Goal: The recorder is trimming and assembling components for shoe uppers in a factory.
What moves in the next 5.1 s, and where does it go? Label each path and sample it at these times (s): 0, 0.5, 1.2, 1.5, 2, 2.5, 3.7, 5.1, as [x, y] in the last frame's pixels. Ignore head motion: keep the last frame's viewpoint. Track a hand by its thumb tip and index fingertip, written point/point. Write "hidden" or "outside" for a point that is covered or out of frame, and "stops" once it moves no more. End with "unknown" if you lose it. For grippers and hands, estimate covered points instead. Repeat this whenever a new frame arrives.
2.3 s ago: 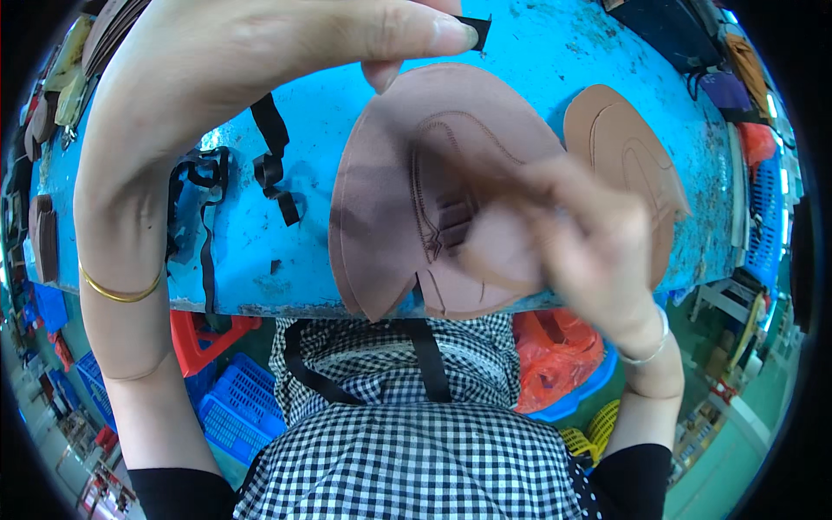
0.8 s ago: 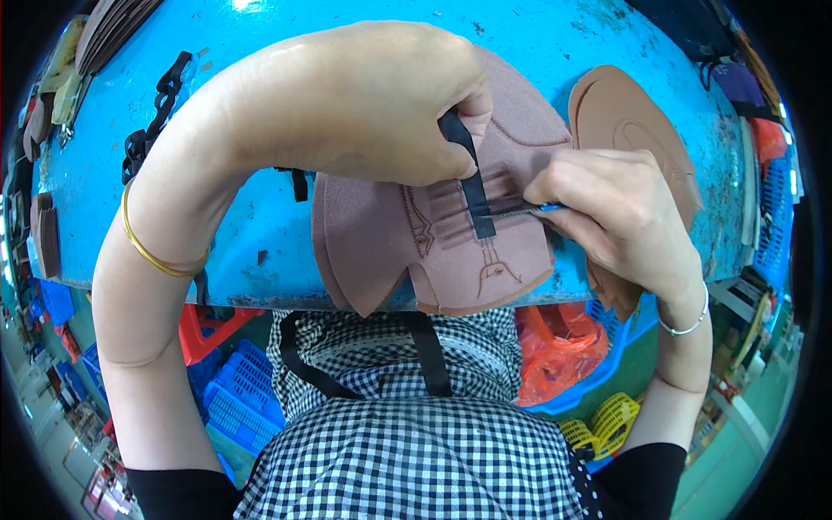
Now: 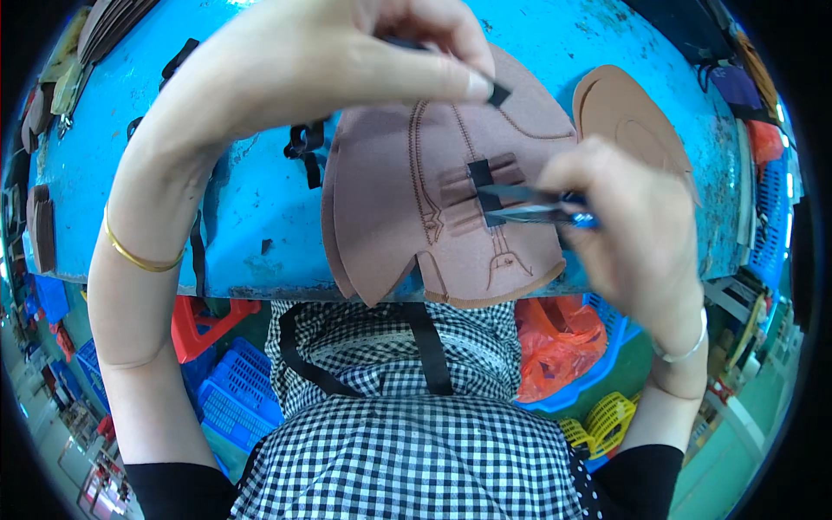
blue-handled thread snips: [546, 208] [540, 216] [534, 225] [542, 218] [516, 162] [746, 151] [425, 208] [528, 219]
black tape strip: [491, 91] [506, 74] [480, 177] [467, 149] [463, 128] [572, 171] outside [478, 167]
brown leather shoe upper: [449, 175] [620, 139] [634, 148] [634, 148] [634, 148] hidden hidden hidden
left hand: [470, 95]/[469, 88] [475, 77]/[463, 74] [474, 173]/[462, 143] [457, 159]/[435, 132] [447, 146]/[449, 126] [550, 189]/[556, 169] outside [457, 187]/[456, 181]
right hand: [541, 218]/[544, 187] [706, 199]/[692, 163] [567, 232]/[572, 220] [558, 226]/[562, 208] [525, 174]/[541, 146] [727, 147]/[713, 125] [470, 198]/[458, 156] [544, 232]/[553, 221]

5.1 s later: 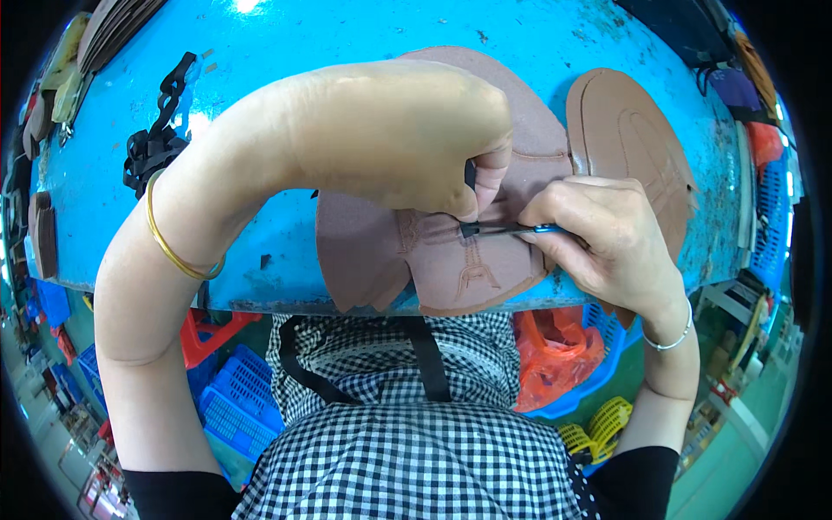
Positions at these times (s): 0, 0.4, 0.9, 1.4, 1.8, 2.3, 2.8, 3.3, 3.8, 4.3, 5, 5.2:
blue-handled thread snips: [520, 229] [512, 218] [505, 172] [436, 249] [515, 226] [703, 267] [657, 203] [516, 247] [538, 178] [489, 212] [449, 218] [560, 210]
black tape strip: [469, 179] [458, 152] [443, 139] [438, 124] [399, 14] [468, 89] [473, 186] [475, 176] [463, 148] [463, 76] [458, 30] [455, 13]
brown leather shoe upper: [442, 227] [442, 227] [442, 227] [442, 227] [460, 172] [638, 164] [638, 164] [638, 164] [638, 164] [638, 164] [638, 164] hidden
brown leather shoe upper: hidden hidden hidden hidden hidden [451, 227] [451, 227] [451, 227] [451, 227] [451, 227] [451, 227] [582, 128]
left hand: [449, 199]/[448, 193] [436, 161]/[427, 135] [423, 157]/[439, 132] [442, 144]/[431, 119] [410, 29]/[411, 22] [454, 96]/[452, 90] [465, 210]/[458, 201] [465, 177]/[456, 148] [435, 159]/[437, 142] [459, 96]/[455, 92] [378, 50]/[369, 53] [420, 74]/[405, 77]
right hand: [536, 241]/[544, 230] [536, 224]/[543, 209] [507, 189]/[525, 161] [495, 252]/[479, 225] [508, 236]/[507, 215] [720, 244]/[713, 227] [636, 209]/[635, 177] [547, 251]/[546, 237] [537, 199]/[556, 174] [515, 228]/[511, 186] [485, 223]/[478, 194] [604, 215]/[613, 171]

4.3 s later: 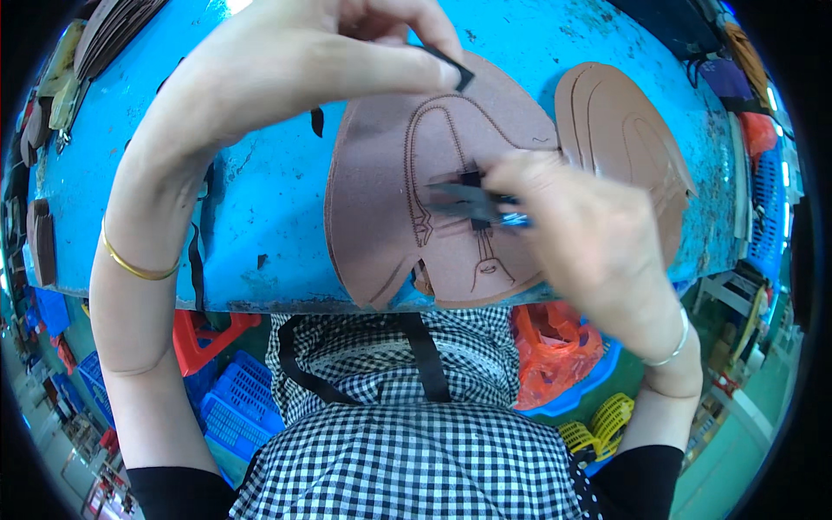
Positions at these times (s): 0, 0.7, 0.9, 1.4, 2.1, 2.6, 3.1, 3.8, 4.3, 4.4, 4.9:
blue-handled thread snips: [484, 207] [444, 214] [556, 204] [731, 201] [586, 211] [520, 235] [504, 173] [488, 208] [589, 197] [606, 196] [677, 192]
black tape strip: [454, 70] [446, 24] [443, 7] [476, 171] [471, 172] [476, 182] [462, 139] [479, 51] [491, 40] [502, 112] [474, 162]
brown leather shoe upper: [439, 182] [439, 182] [576, 120] [622, 145] [622, 145] [622, 145] [622, 145] [622, 145] hidden hidden hidden
brown leather shoe upper: hidden hidden [446, 217] [446, 217] [446, 217] [446, 217] [446, 217] [446, 217] [597, 136] [665, 161] [615, 112]
left hand: [449, 90]/[446, 87] [367, 46]/[359, 50] [409, 68]/[394, 72] [468, 198]/[461, 185] [471, 211]/[466, 201] [462, 180]/[458, 165] [474, 161]/[450, 159] [471, 52]/[461, 58] [468, 32]/[453, 56] [475, 117]/[457, 123] [447, 184]/[446, 172]
right hand: [510, 223]/[505, 180] [480, 219]/[473, 189] [599, 208]/[608, 164] [717, 210]/[710, 187] [576, 230]/[584, 215] [545, 232]/[550, 218] [531, 184]/[533, 165] [510, 221]/[499, 177] [678, 176]/[644, 130] [726, 195]/[704, 156] [660, 199]/[660, 172]

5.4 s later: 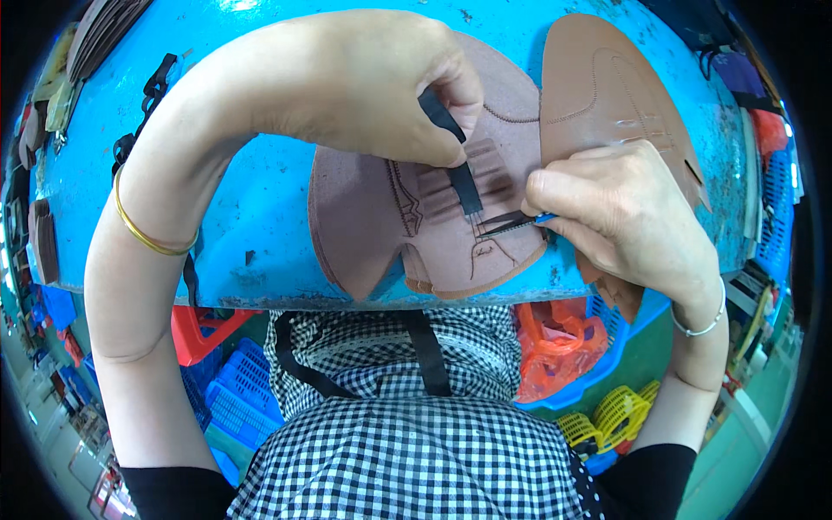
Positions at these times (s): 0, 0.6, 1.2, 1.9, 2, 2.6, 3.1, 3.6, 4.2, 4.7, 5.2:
blue-handled thread snips: [523, 222] [534, 141] [432, 204] [516, 128] [484, 128] [489, 130] [506, 137] [511, 94] [484, 120] [480, 118] [488, 122]
black tape strip: [443, 123] [429, 94] [448, 57] hidden hidden hidden hidden hidden hidden hidden hidden
left hand: [461, 165]/[434, 143] [457, 127]/[428, 131] [419, 51]/[424, 61] [408, 280]/[414, 265] [411, 281]/[421, 263] [421, 277]/[426, 274] [432, 276]/[443, 259] [432, 251]/[442, 237] [448, 238]/[449, 220] [437, 241]/[446, 230] [438, 245]/[445, 237]
right hand: [550, 218]/[547, 202] [530, 159]/[545, 131] [496, 207]/[468, 160] [515, 130]/[503, 107] [490, 132]/[478, 106] [495, 138]/[486, 114] [509, 140]/[501, 120] [491, 109]/[494, 88] [495, 123]/[485, 99] [484, 122]/[481, 103] [485, 139]/[480, 111]

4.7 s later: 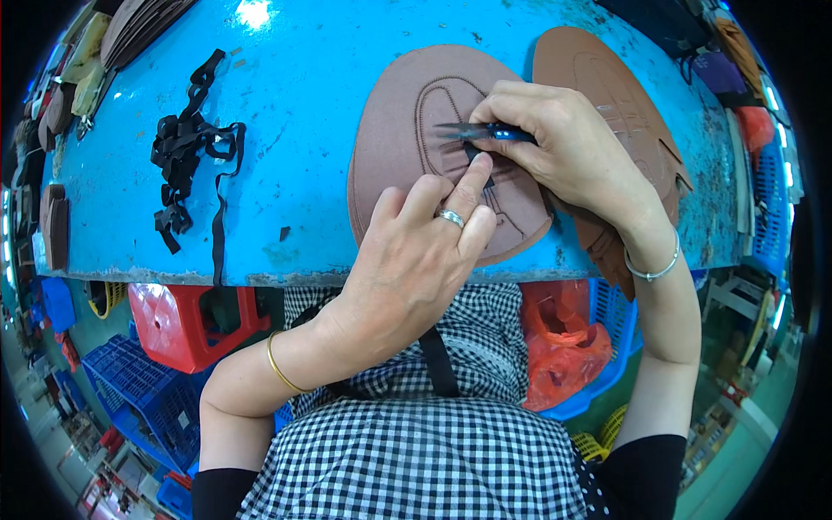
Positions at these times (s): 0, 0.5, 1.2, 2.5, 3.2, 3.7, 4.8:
blue-handled thread snips: [485, 131] [491, 135] [517, 132] hidden hidden hidden [699, 223]
black tape strip: hidden hidden hidden [249, 190] [495, 157] hidden [506, 194]
brown leather shoe upper: [445, 153] [445, 153] [445, 153] [494, 114] [619, 144] stops
brown leather shoe upper: hidden hidden hidden [447, 180] [447, 180] [447, 180] [627, 170]
left hand: [447, 243]/[455, 233] [448, 247]/[454, 238] [458, 252]/[458, 244] [238, 193]/[244, 194] [512, 189]/[522, 177] [553, 225]/[551, 217] [501, 256]/[505, 239]
right hand: [488, 135]/[486, 118] [490, 150]/[485, 125] [498, 145]/[499, 137] [527, 154]/[526, 152] [701, 114]/[693, 87] [676, 68]/[675, 50] [640, 214]/[677, 192]

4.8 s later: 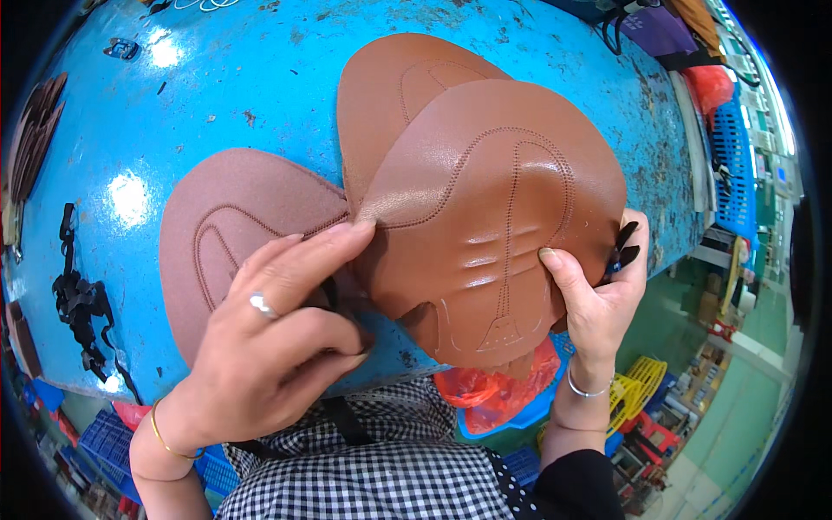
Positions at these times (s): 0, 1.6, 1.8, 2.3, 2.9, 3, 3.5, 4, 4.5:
blue-handled thread snips: [621, 252] [402, 316] [394, 289] [361, 335] [300, 282] [308, 284] [301, 259] [281, 261] hidden
black tape strip: [331, 292] [191, 339] [214, 325] [266, 296] [236, 259] [229, 256] [228, 238] [215, 234] [213, 220]
brown leather shoe upper: [494, 221] [475, 182] stops
left hand: [336, 357]/[326, 352] [212, 366]/[200, 352] [257, 339]/[262, 331] [250, 292]/[243, 269] [234, 274]/[224, 261] [231, 276]/[222, 262] [223, 265]/[230, 235] [221, 258]/[224, 228] [221, 235]/[218, 214]
right hand: [534, 254]/[591, 213] [377, 339]/[375, 309] [376, 302]/[370, 285] [354, 337]/[342, 325] [331, 290]/[318, 277] [316, 293]/[316, 272] [296, 285]/[317, 248] [292, 277]/[297, 249] [314, 342]/[271, 310]

